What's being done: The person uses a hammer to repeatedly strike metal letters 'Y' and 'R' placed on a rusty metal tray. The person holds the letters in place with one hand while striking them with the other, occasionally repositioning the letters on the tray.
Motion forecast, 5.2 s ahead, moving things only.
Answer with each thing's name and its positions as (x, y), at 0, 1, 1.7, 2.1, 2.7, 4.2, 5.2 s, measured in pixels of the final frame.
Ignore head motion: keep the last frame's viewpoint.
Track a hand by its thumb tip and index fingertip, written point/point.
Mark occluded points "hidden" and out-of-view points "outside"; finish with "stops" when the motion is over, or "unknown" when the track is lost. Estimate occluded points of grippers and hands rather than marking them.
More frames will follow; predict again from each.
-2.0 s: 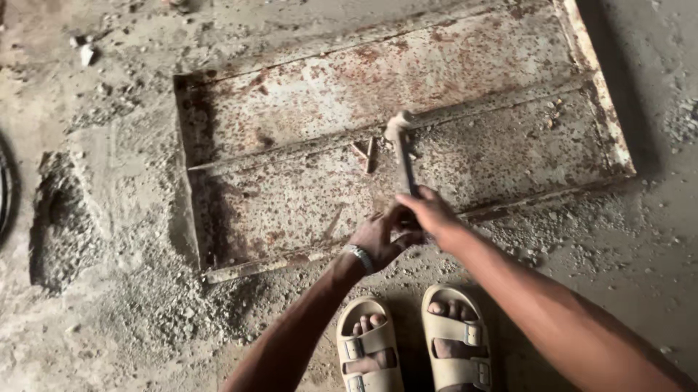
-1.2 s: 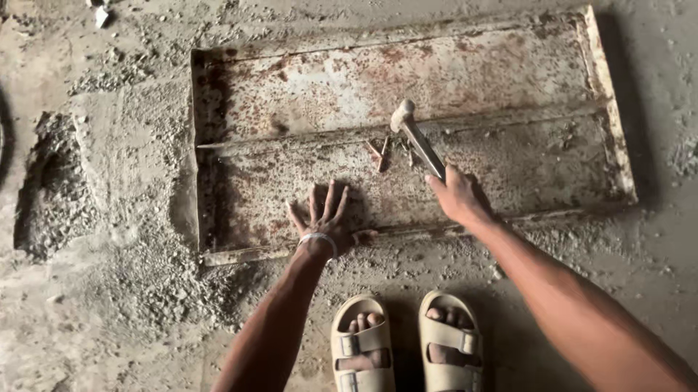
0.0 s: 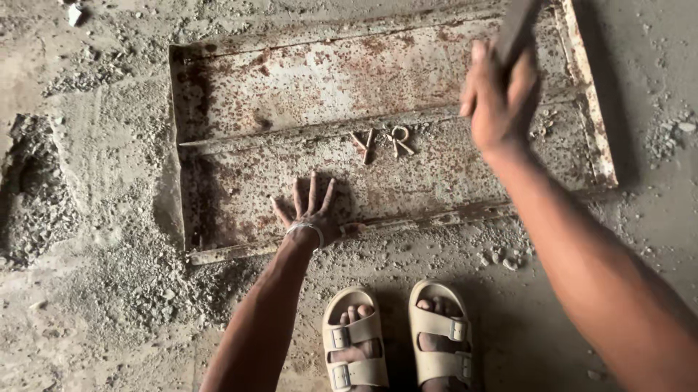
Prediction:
dark-handled hammer: (519, 22) (456, 140) (473, 125) (582, 32) (495, 85) (568, 59) (595, 40)
right hand: (477, 68)/(471, 78) (456, 169)/(469, 178) (471, 152)/(480, 168) (544, 63)/(536, 78) (491, 135)/(496, 157) (547, 115)/(547, 135) (529, 91)/(525, 116)

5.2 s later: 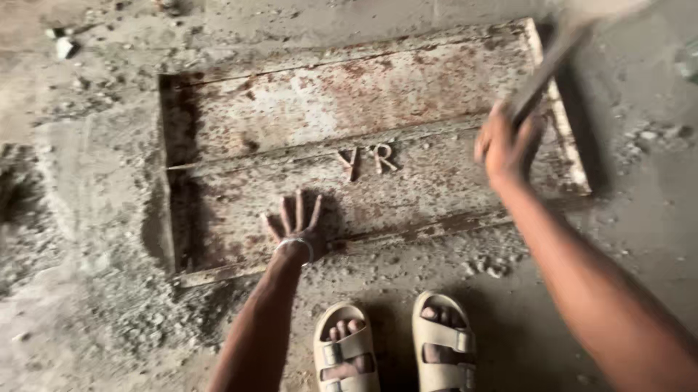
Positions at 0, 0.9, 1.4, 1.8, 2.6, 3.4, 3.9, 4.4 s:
dark-handled hammer: (549, 65) (412, 167) (477, 34) (389, 154) (351, 165) (336, 104) (362, 167) (413, 84)
left hand: (347, 250)/(317, 197) (348, 250)/(318, 198) (349, 250)/(318, 197) (348, 249)/(316, 197) (344, 250)/(304, 197) (344, 243)/(315, 201) (334, 239)/(302, 193) (343, 248)/(306, 195)
right hand: (495, 112)/(494, 134) (420, 188)/(429, 202) (417, 91)/(416, 113) (401, 189)/(415, 195) (368, 197)/(388, 206) (357, 156)/(377, 167) (369, 189)/(388, 197) (390, 121)/(387, 140)

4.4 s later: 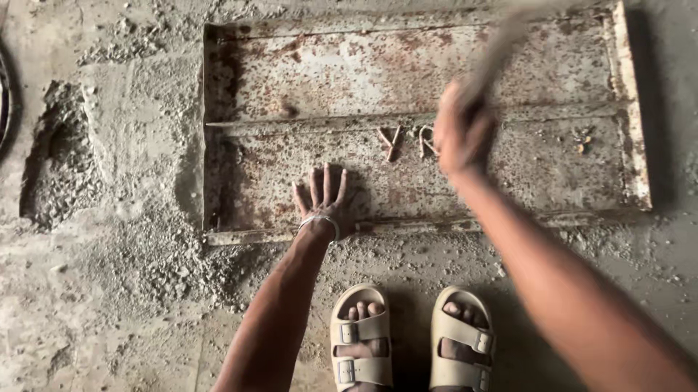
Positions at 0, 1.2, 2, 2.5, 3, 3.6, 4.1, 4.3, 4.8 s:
dark-handled hammer: (493, 60) (607, 46) outside (553, 126) (551, 128) (655, 65) (497, 166) (507, 179) (517, 188)
left hand: (375, 229)/(344, 169) (375, 227)/(347, 170) (379, 231)/(350, 171) (371, 230)/(347, 170) (378, 227)/(350, 169) (379, 234)/(350, 170) (380, 233)/(377, 174) (365, 231)/(373, 188) (371, 225)/(359, 223)
right hand: (459, 100)/(448, 122) (563, 98)/(555, 129) (649, 60)/(643, 77) (540, 166)/(544, 177) (555, 144)/(550, 169) (583, 108)/(576, 140) (501, 201)/(520, 212) (516, 204)/(537, 209) (524, 217)/(549, 223)

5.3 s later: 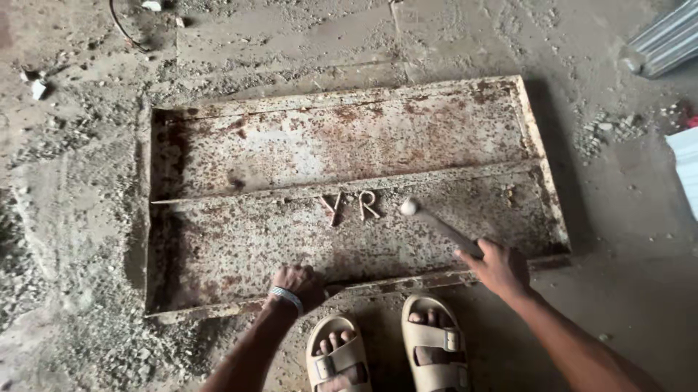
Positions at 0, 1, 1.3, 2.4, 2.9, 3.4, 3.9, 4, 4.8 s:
dark-handled hammer: (445, 231) (446, 127) (479, 40) (475, 122) (572, 23) (550, 41) (490, 95) (518, 69) (538, 56)
left hand: (340, 291)/(313, 287) (320, 195)/(304, 160) (322, 193)/(304, 162) (324, 201)/(306, 165) (325, 209)/(311, 172) (335, 201)/(325, 171) (339, 206)/(334, 172) (340, 203)/(337, 172) (349, 197)/(336, 168)
right hand: (457, 254)/(482, 258) (445, 151)/(455, 161) (477, 77)/(473, 90) (478, 133)/(495, 136) (550, 37)/(544, 45) (534, 74)/(525, 86) (485, 127)/(495, 140) (504, 108)/(510, 123) (525, 98)/(524, 108)

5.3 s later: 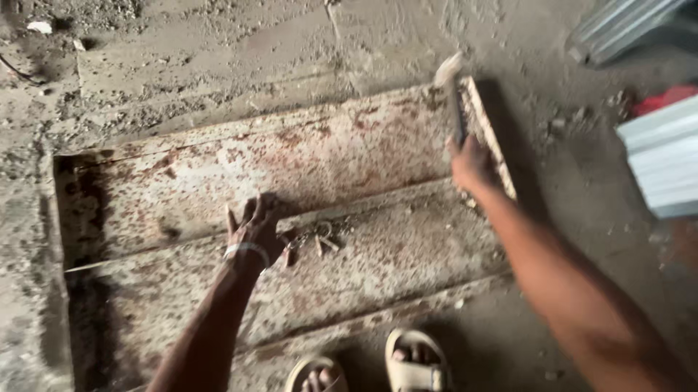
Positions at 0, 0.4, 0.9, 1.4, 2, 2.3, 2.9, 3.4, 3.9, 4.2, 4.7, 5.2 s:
dark-handled hammer: (456, 107) (586, 29) (488, 99) (476, 122) (536, 48) (445, 87) (377, 127) (421, 48) (345, 62) (314, 116) (272, 170) (256, 154)
left hand: (296, 234)/(284, 206) (301, 230)/(284, 206) (295, 234)/(281, 204) (296, 233)/(275, 201) (296, 233)/(277, 200) (294, 236)/(277, 202) (297, 235)/(276, 204) (299, 232)/(276, 201) (295, 234)/(272, 201) (299, 232)/(273, 199) (273, 243)/(251, 218) (274, 243)/(253, 224)
right hand: (444, 142)/(455, 149) (545, 57)/(542, 62) (480, 127)/(485, 139) (480, 131)/(496, 132) (497, 70)/(515, 60) (441, 120)/(448, 128) (383, 158)/(393, 165) (379, 96)/(386, 92) (353, 112)/(355, 129) (332, 149)/(341, 158) (313, 166)/(321, 158) (298, 156)/(311, 149)

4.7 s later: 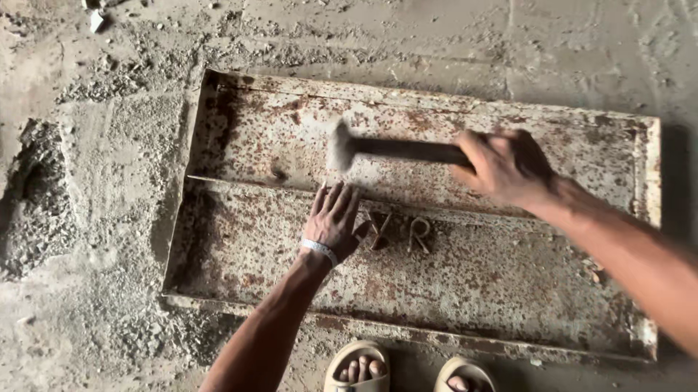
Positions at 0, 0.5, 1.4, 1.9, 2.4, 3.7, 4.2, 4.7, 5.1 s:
dark-handled hammer: (406, 150) (387, 125) (442, 126) (397, 117) (385, 133) (464, 183) (474, 173) (524, 84) (553, 66)
left hand: (370, 220)/(356, 187) (373, 221)/(357, 194) (368, 223)/(359, 197) (363, 224)/(358, 194) (365, 223)/(360, 195) (387, 228)/(385, 181) (390, 229)/(385, 184) (397, 216)/(395, 187) (394, 224)/(395, 193)
right hand: (452, 161)/(463, 155) (431, 142)/(447, 139) (479, 139)/(489, 141) (434, 131)/(446, 132) (433, 129)/(441, 130) (471, 226)/(485, 220) (483, 206)/(488, 215) (503, 134)/(502, 144) (553, 125)/(547, 136)

